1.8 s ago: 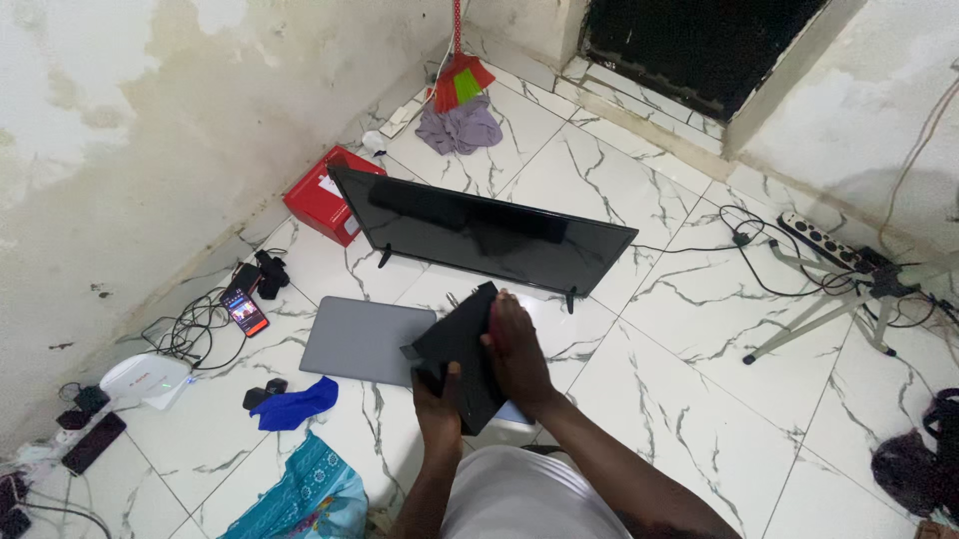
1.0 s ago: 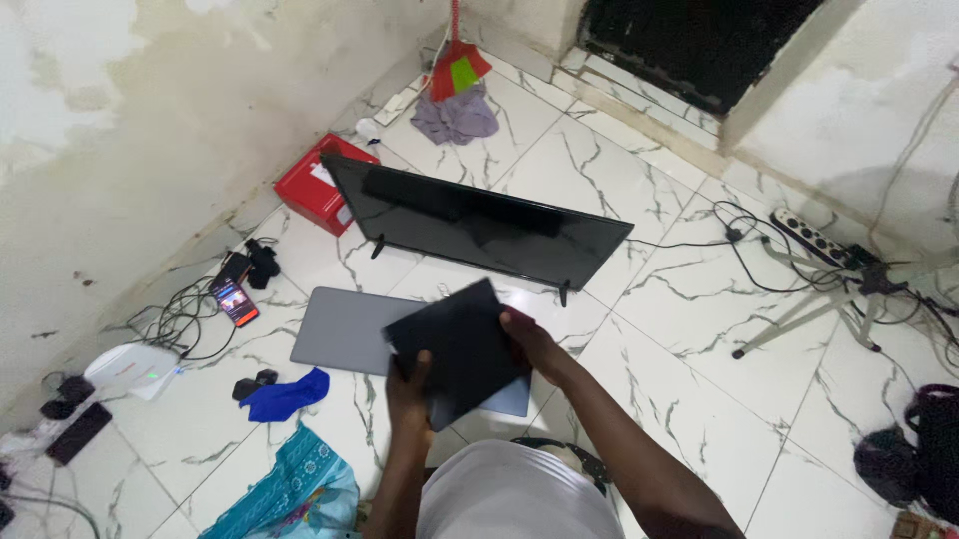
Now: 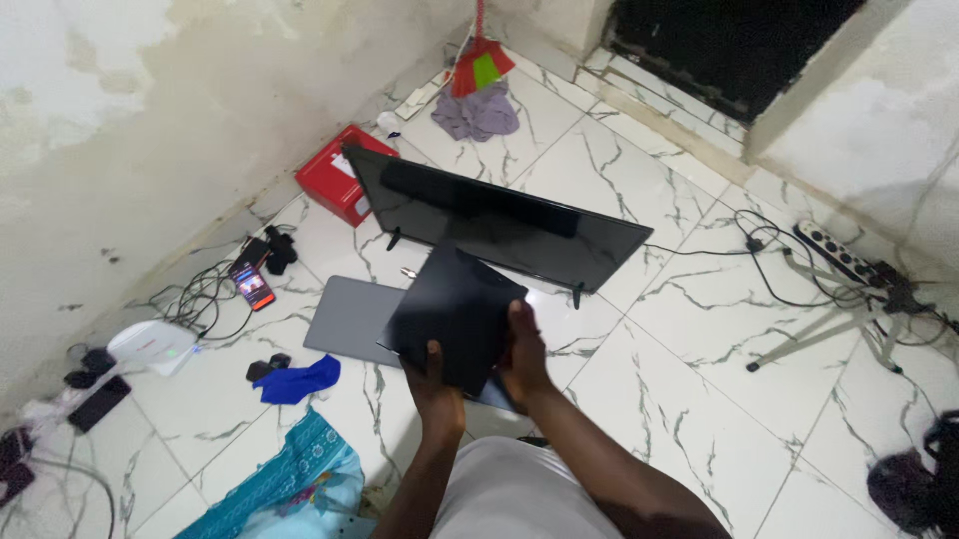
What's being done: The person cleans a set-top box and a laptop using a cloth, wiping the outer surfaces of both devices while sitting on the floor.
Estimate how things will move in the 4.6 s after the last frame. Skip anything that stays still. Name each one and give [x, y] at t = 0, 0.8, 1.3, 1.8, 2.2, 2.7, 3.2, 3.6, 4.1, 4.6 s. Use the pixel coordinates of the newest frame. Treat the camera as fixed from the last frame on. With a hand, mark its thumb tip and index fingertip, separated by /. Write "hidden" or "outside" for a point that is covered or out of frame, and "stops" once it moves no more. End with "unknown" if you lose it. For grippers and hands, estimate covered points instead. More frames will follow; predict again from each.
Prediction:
black set-top box: [454, 317] [412, 351] [392, 381] [405, 371] [455, 345] [475, 321] [462, 328] [475, 329] [488, 341] [483, 336]
dark pink cloth: [521, 317] [445, 402] [436, 360] [407, 382] [479, 318] [499, 310] [513, 313] [488, 337] [495, 321] [491, 341]
left hand: [434, 346]/[411, 328] [369, 371]/[406, 352] [383, 395]/[383, 375] [392, 394]/[388, 377] [439, 360]/[439, 341] [463, 343]/[460, 328] [450, 355]/[442, 331] [458, 356]/[453, 331] [470, 363]/[469, 349] [465, 358]/[455, 340]
right hand: [515, 301]/[498, 299] [427, 402]/[420, 377] [427, 365]/[426, 341] [422, 412]/[402, 376] [472, 345]/[470, 304] [486, 342]/[486, 297] [500, 344]/[505, 300] [483, 370]/[480, 325] [483, 355]/[483, 313] [487, 377]/[488, 331]

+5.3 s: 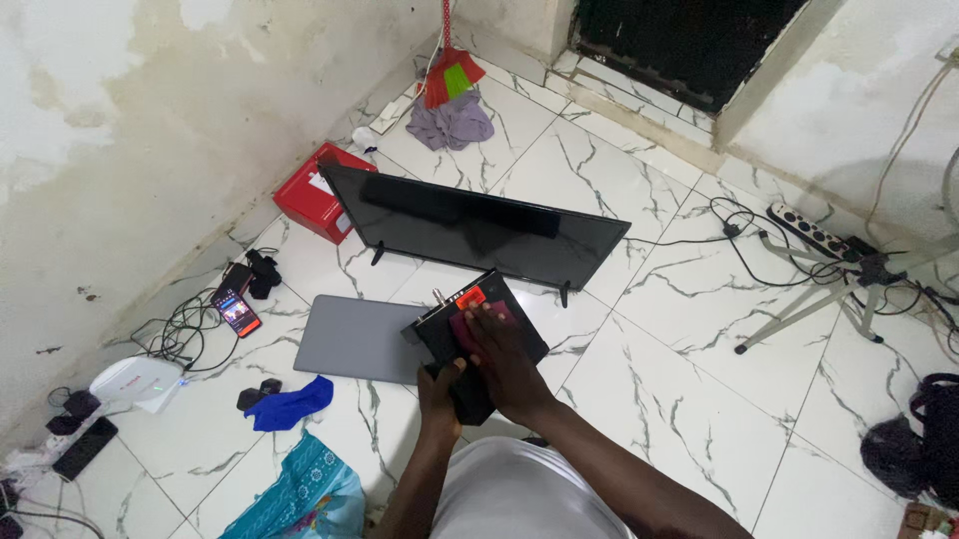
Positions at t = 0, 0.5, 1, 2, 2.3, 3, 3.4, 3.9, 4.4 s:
black set-top box: [474, 343] [479, 356] [469, 320] [500, 357] [476, 349] [495, 370] [495, 372] [476, 361] [464, 332]
dark pink cloth: [478, 325] [506, 296] [479, 347] [534, 274] [539, 320] [552, 323] [556, 326] [540, 330] [541, 319]
left hand: [461, 362]/[456, 346] [471, 368]/[456, 345] [457, 346]/[451, 330] [481, 382]/[459, 351] [452, 370]/[444, 354] [469, 387]/[459, 361] [473, 394]/[461, 370] [455, 376]/[452, 362] [447, 359]/[438, 340]
right hand: [476, 357]/[471, 313] [491, 325]/[497, 286] [484, 375]/[480, 334] [530, 278]/[523, 281] [528, 317]/[516, 311] [537, 315]/[524, 325] [536, 321]/[535, 315] [527, 328]/[523, 318] [542, 326]/[529, 312]

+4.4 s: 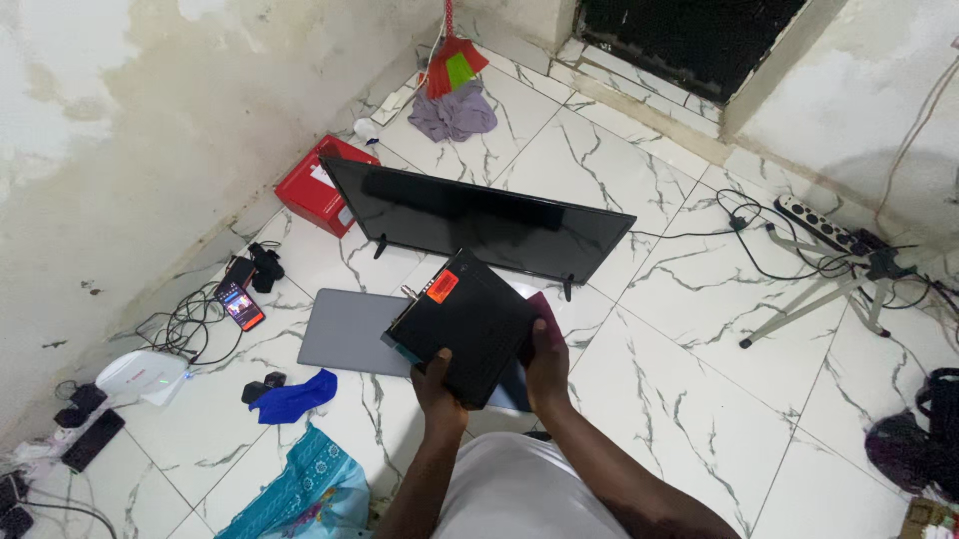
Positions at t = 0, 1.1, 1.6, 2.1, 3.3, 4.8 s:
black set-top box: [463, 326] [439, 292] [480, 299] [497, 302] [497, 376] [483, 339]
dark pink cloth: [541, 314] [504, 342] [521, 311] hidden hidden [474, 358]
left hand: [445, 354]/[437, 334] [447, 328]/[431, 308] [507, 354]/[500, 351] [520, 351]/[471, 299] [476, 374]/[459, 355] [460, 353]/[447, 348]
right hand: [542, 321]/[528, 307] [501, 348]/[502, 319] [517, 319]/[508, 299] [504, 349]/[510, 284] [540, 327]/[540, 323] [480, 388]/[472, 350]

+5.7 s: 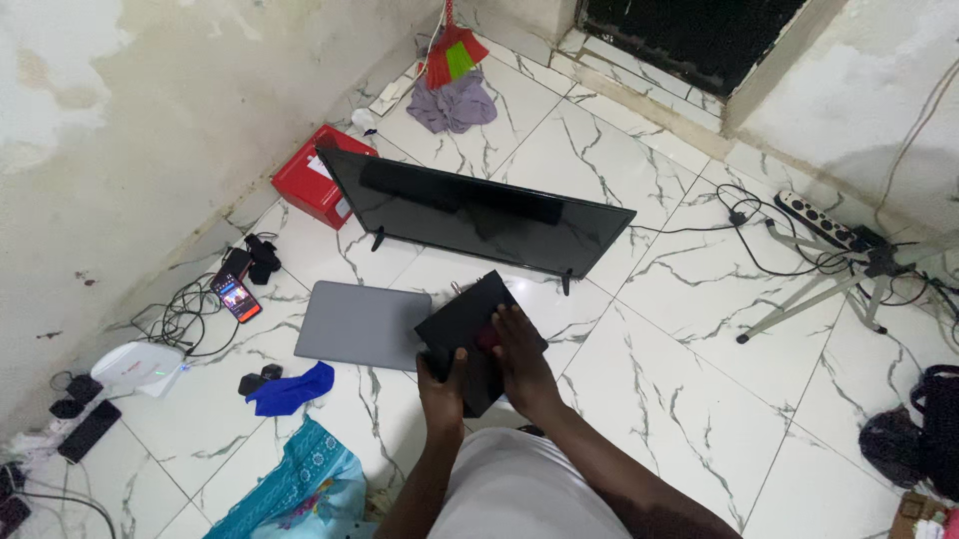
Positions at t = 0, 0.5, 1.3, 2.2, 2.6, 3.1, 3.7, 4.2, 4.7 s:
black set-top box: [475, 338] [476, 333] [462, 316] [472, 339] [484, 345] [475, 342] [482, 348] stops
dark pink cloth: [491, 335] [472, 363] [484, 354] [515, 301] [525, 302] [529, 329] [522, 295] [543, 343] [536, 312]
left hand: [463, 352]/[449, 344] [453, 349]/[440, 342] [441, 333]/[424, 329] [464, 348]/[450, 349] [466, 351]/[447, 346] [457, 353]/[448, 354] [461, 355]/[451, 356] [463, 351]/[450, 359] [468, 355]/[453, 346]
right hand: [497, 349]/[497, 316] [477, 380]/[469, 344] [491, 370]/[482, 334] [517, 308]/[524, 286] [527, 310]/[529, 298] [532, 333]/[531, 323] [524, 303]/[526, 292] [539, 346]/[543, 335] [533, 321]/[539, 310]

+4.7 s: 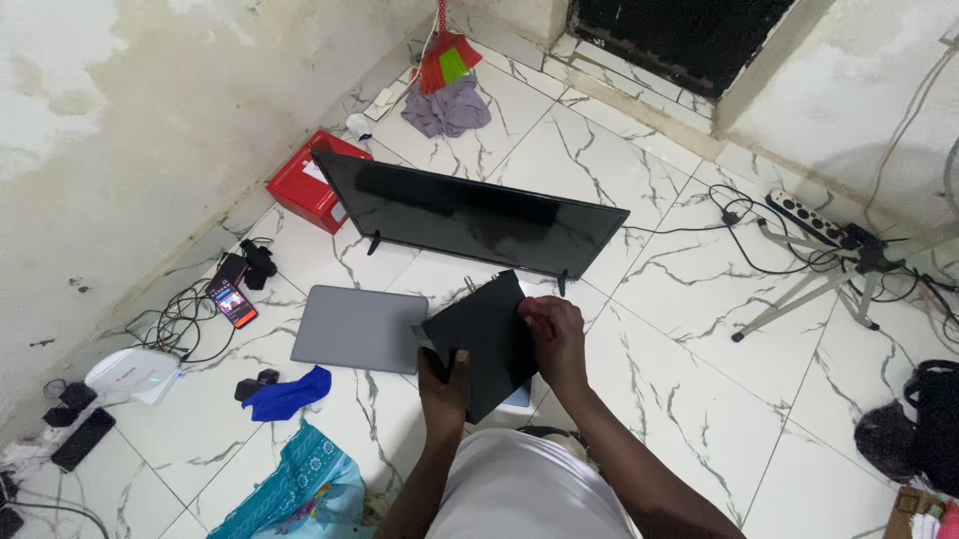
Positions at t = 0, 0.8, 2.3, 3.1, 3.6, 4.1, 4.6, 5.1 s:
dark pink cloth: [532, 310] [524, 315] [487, 344] [487, 342] [510, 311] [517, 321] [526, 330] [520, 295]
left hand: [464, 353]/[450, 344] [461, 357]/[448, 359] [440, 345]/[435, 347] [444, 349]/[439, 359] [459, 352]/[451, 360] [446, 352]/[440, 358] [448, 351]/[442, 355] [464, 355]/[453, 344]
right hand: [529, 319]/[535, 308] [520, 322]/[526, 309] [472, 384]/[464, 338] [482, 365]/[472, 327] [508, 337]/[513, 299] [530, 323]/[517, 309] [532, 353]/[533, 320] [527, 315]/[525, 284]

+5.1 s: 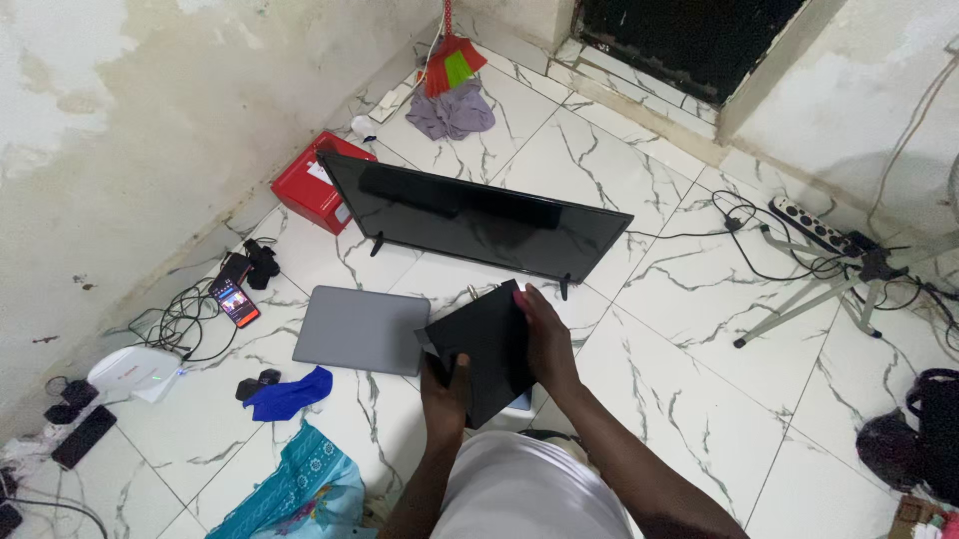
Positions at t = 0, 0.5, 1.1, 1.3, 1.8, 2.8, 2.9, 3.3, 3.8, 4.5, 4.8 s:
black set-top box: [481, 350] [473, 349] [474, 345] [463, 343] [470, 338] [484, 343] [487, 331] [463, 322] [434, 314] [451, 327] [436, 322]
dark pink cloth: [521, 299] [516, 307] [506, 316] [509, 313] [480, 331] hidden hidden hidden [469, 353] [505, 332] [462, 366]
left hand: [465, 358]/[454, 347] [462, 356]/[449, 348] [456, 352]/[446, 357] [448, 351]/[441, 362] [453, 347]/[441, 356] [440, 347]/[446, 340] [449, 357]/[449, 347] [465, 356]/[450, 341] [421, 337]/[404, 322] [436, 345]/[429, 332] [416, 343]/[407, 330]
right hand: [528, 319]/[526, 288] [515, 348]/[513, 310] [491, 339]/[480, 306] [497, 339]/[491, 303] [480, 359]/[467, 324] [534, 309]/[519, 318] [538, 309]/[520, 319] [527, 310]/[502, 309] [478, 365]/[474, 345] [504, 343]/[501, 327] [470, 388]/[469, 368]

